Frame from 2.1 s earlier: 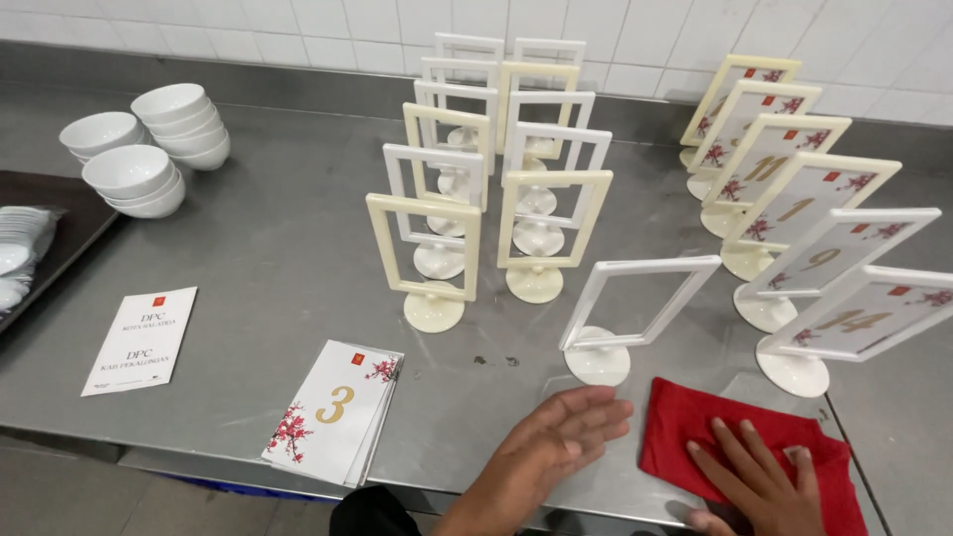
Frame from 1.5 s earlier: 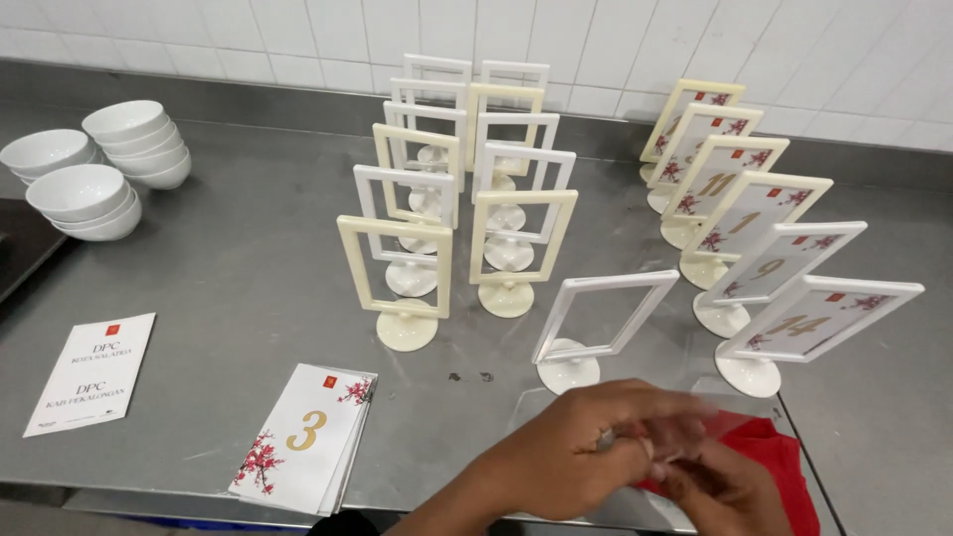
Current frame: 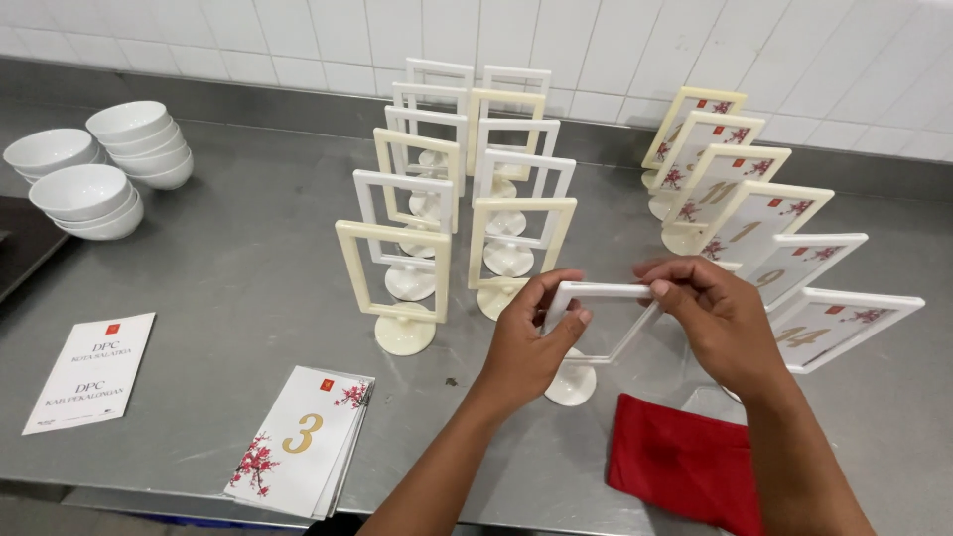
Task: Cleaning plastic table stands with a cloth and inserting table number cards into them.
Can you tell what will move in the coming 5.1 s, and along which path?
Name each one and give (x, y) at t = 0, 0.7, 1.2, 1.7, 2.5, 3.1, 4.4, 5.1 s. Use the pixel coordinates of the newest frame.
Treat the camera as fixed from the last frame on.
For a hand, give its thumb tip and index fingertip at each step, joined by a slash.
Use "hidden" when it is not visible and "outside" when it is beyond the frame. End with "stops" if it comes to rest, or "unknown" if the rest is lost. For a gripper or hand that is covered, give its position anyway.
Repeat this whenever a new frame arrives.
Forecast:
clear plastic sheet: (625, 283) (629, 278) (623, 276) (620, 281) (611, 289) (616, 294) (595, 317) (593, 320)
left hand: (587, 313)/(578, 273) (584, 300)/(591, 283) (592, 299)/(589, 289) (590, 300)/(581, 307) (584, 304)/(581, 296) (579, 303)/(576, 307) (552, 358)/(552, 347) (538, 408)/(505, 349)
right hand: (652, 280)/(645, 271) (666, 270)/(659, 269) (667, 262)/(663, 260) (669, 268)/(659, 275) (658, 272)/(644, 275) (671, 258)/(677, 253) (642, 308)/(651, 254) (580, 389)/(634, 319)

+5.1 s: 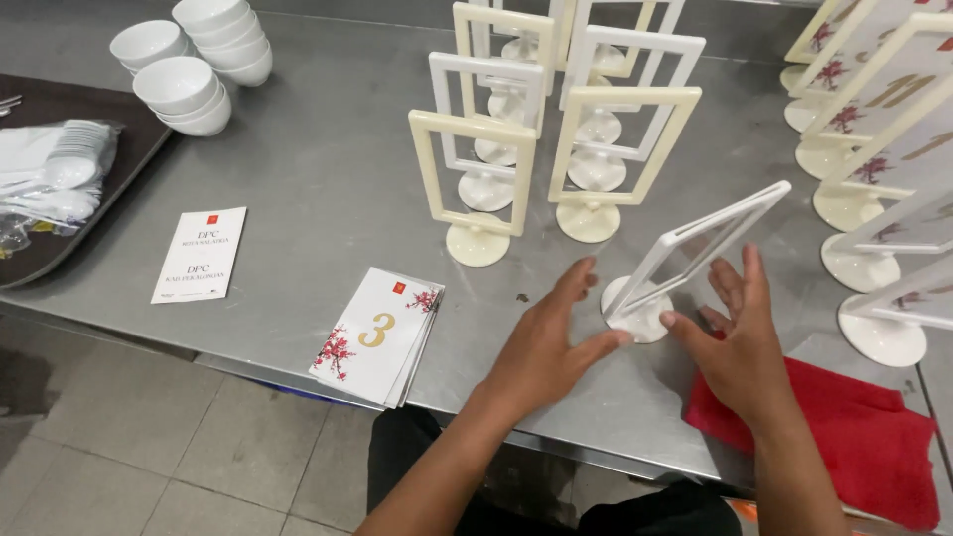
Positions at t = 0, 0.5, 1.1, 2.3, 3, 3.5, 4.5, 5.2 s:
red cloth: (826, 432) (826, 432) (788, 408) outside outside outside (860, 465) (782, 431)
number 3 card with blossoms: (375, 332) (375, 332) (378, 329) (569, 428) (822, 404) (767, 418) (793, 402) (802, 423)
left hand: (619, 336)/(587, 270) (601, 292)/(598, 249) (374, 314)/(344, 315) (527, 391)/(544, 359) (764, 352)/(810, 333) (747, 363)/(801, 333) (709, 348)/(809, 385) (725, 369)/(811, 383)
right hand: (670, 321)/(750, 249) (705, 313)/(743, 267) (769, 464)/(786, 422) outside (752, 480)/(780, 413) (730, 461)/(768, 409) (731, 444)/(762, 390) (731, 418)/(774, 377)

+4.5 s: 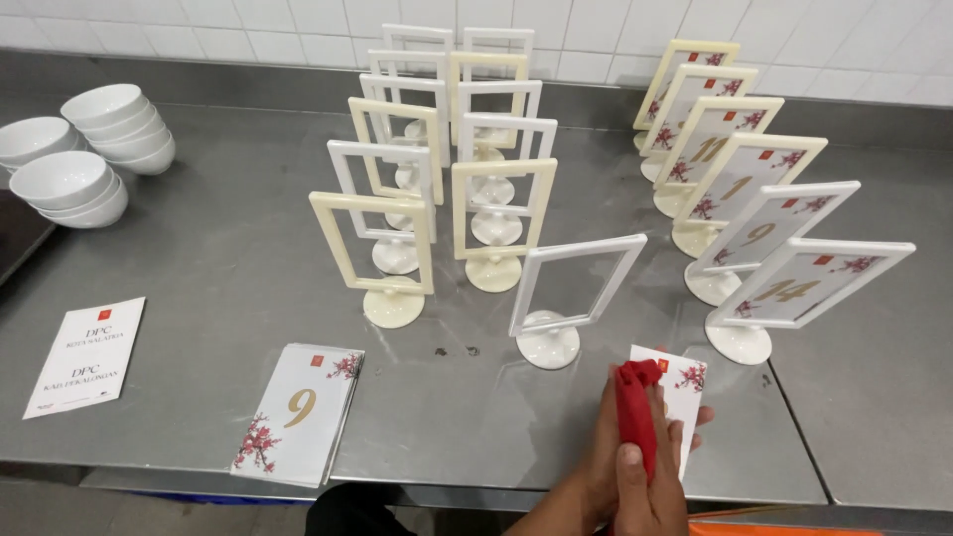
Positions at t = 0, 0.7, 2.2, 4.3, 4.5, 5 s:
red cloth: (637, 409) (636, 398) (630, 421) (748, 417) (648, 389) (650, 353)
number 3 card with blossoms: (673, 402) (682, 418) (648, 389) (662, 418) (677, 384) (625, 400)
left hand: (607, 368)/(689, 387) (622, 384)/(689, 385) (605, 365)/(682, 381) (644, 389)/(657, 344) (611, 350)/(663, 336) (595, 345)/(636, 345)
right hand: (630, 447)/(650, 397) (639, 430)/(664, 386) (618, 452)/(644, 402) (711, 422)/(709, 388) (641, 428)/(662, 377) (643, 378)/(657, 339)

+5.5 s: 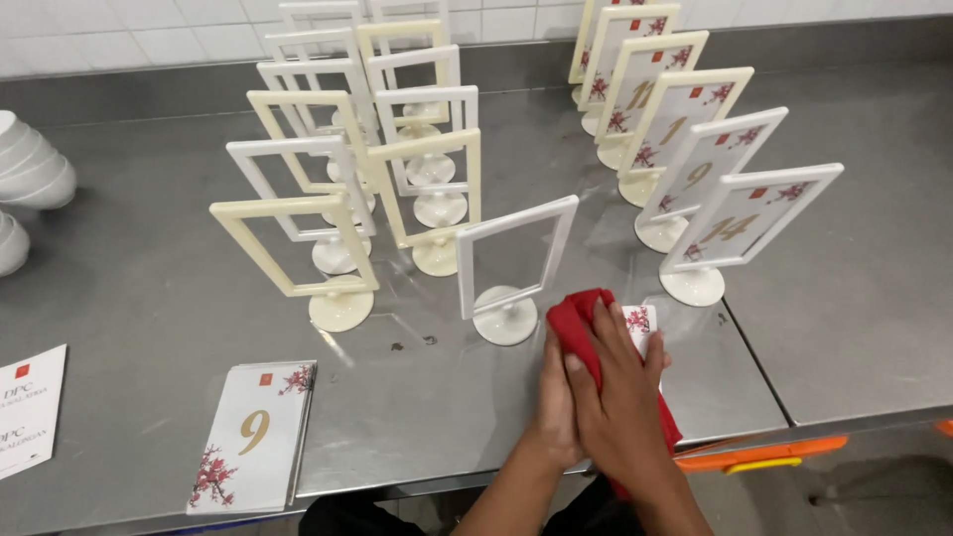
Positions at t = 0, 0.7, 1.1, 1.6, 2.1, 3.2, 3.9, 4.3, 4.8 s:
red cloth: (588, 342) (584, 345) (554, 373) (555, 378) (617, 363) (605, 384) stops
number 3 card with blossoms: (637, 335) (568, 369) (600, 337) (613, 344) (589, 369) (514, 398) (717, 146) (594, 139) (592, 153)
left hand: (555, 329)/(593, 310) (543, 315)/(600, 307) (538, 320)/(609, 322) (541, 328)/(627, 325) (571, 331)/(629, 338) (501, 398)/(520, 383) (487, 281)/(499, 275) (477, 293)/(496, 302) (478, 294)/(497, 299)
right hand: (577, 360)/(580, 309) (586, 366)/(587, 320) (568, 401)/(583, 344) (564, 402)/(570, 343) (622, 356)/(634, 317) (593, 419)/(608, 353) (697, 189)/(700, 165) (598, 172)/(596, 164) (600, 182)/(601, 167)

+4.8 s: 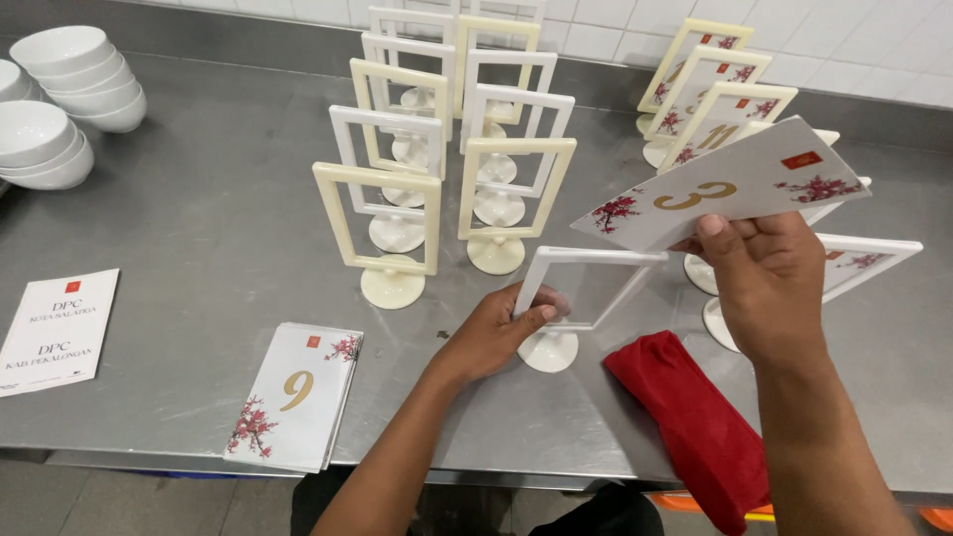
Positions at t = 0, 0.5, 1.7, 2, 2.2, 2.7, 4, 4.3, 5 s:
white plastic table stand: (584, 293) (586, 296) (585, 295) (586, 295) (585, 296) (585, 313) (615, 364) (621, 369) (621, 369)
number 3 card with blossoms: (707, 194) (671, 208) (677, 238) (677, 222) (662, 213) (797, 272) (882, 467) (866, 488) (848, 441)
clear plastic sheet: (587, 289) (592, 293) (591, 292) (590, 292) (590, 293) hidden (625, 364) stops
left hand: (554, 306)/(565, 314) (574, 275)/(568, 235) (570, 268)/(584, 267) (572, 268)/(587, 268) (573, 269)/(586, 265) (584, 320)/(590, 305) (612, 420)/(621, 380) (614, 428)/(621, 388) (619, 434)/(623, 390)
right hand: (711, 224)/(711, 209) (681, 230)/(681, 220) (700, 237)/(693, 228) (689, 236)/(684, 227) (676, 234)/(672, 214) (763, 287)/(757, 259) (869, 503)/(862, 422) (868, 472)/(841, 435) (859, 450)/(810, 401)

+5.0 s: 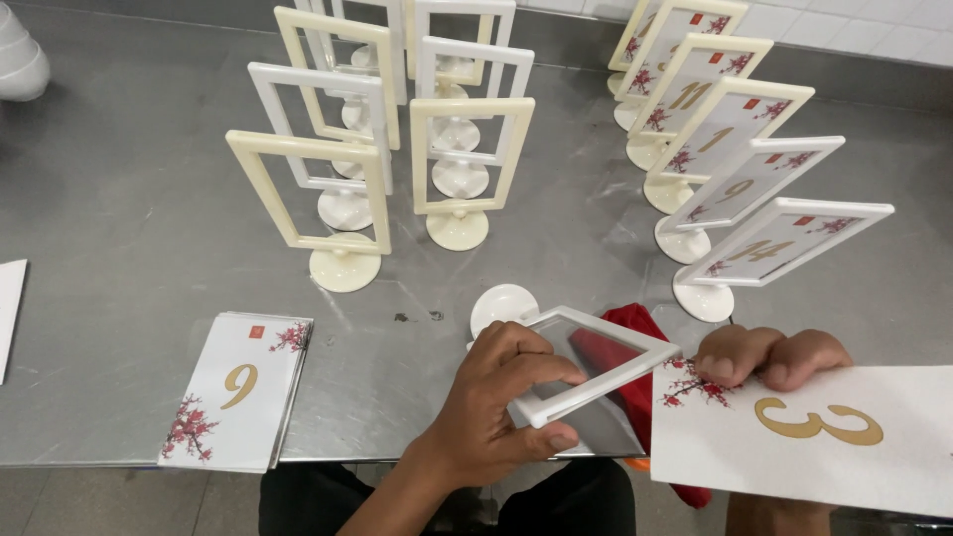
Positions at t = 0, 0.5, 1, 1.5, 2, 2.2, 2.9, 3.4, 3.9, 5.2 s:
white plastic table stand: (578, 359) (580, 355) (582, 358) (575, 329) (550, 327) (550, 318) (560, 285) (551, 275) stops
number 3 card with blossoms: (816, 427) (794, 427) (755, 419) (718, 325) (715, 342) (715, 332) (660, 210) (595, 178) (581, 212) (548, 274)
left hand: (573, 432)/(581, 380) (577, 428)/(588, 373) (589, 437)/(593, 369) (577, 356)/(575, 327) (568, 342)/(566, 318) (561, 334)/(564, 306) (538, 246)/(563, 264) (540, 247)/(547, 235) (541, 252)/(546, 239) (521, 298)/(522, 283)
right hand: (827, 438)/(777, 384) (823, 418)/(755, 374) (764, 429)/(736, 366) (675, 327)/(696, 320) (648, 330)/(649, 318) (652, 316)/(649, 306) (642, 256)/(643, 261) (656, 210)/(659, 176) (646, 202)/(650, 146) (585, 281)/(621, 185)

